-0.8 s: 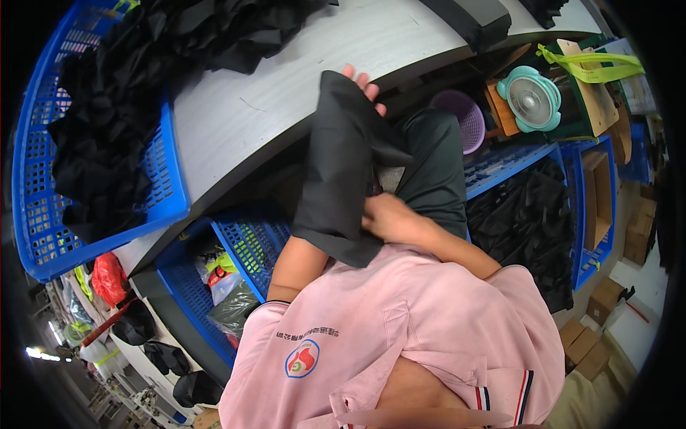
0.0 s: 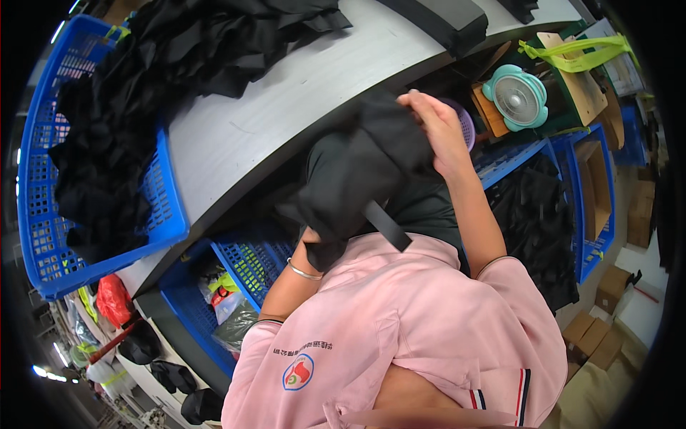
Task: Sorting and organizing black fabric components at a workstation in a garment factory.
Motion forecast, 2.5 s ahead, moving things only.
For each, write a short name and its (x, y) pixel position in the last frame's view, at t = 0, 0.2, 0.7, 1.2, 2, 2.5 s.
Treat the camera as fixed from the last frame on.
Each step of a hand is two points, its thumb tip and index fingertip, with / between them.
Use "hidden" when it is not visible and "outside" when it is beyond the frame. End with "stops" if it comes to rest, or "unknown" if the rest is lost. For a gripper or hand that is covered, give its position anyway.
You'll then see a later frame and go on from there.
black fabric piece with strap: (359, 175) (336, 164) (317, 134) (337, 72) (337, 68) (337, 59)
left hand: (330, 150)/(336, 133) (319, 165)/(327, 148) (285, 169)/(298, 157) (310, 124)/(299, 112) (354, 116)/(354, 99) (337, 78)/(336, 45)
right hand: (413, 96)/(397, 103) (394, 141)/(405, 107) (399, 134)/(406, 132) (397, 42)/(403, 25) (354, 96)/(357, 68) (364, 100)/(352, 92)

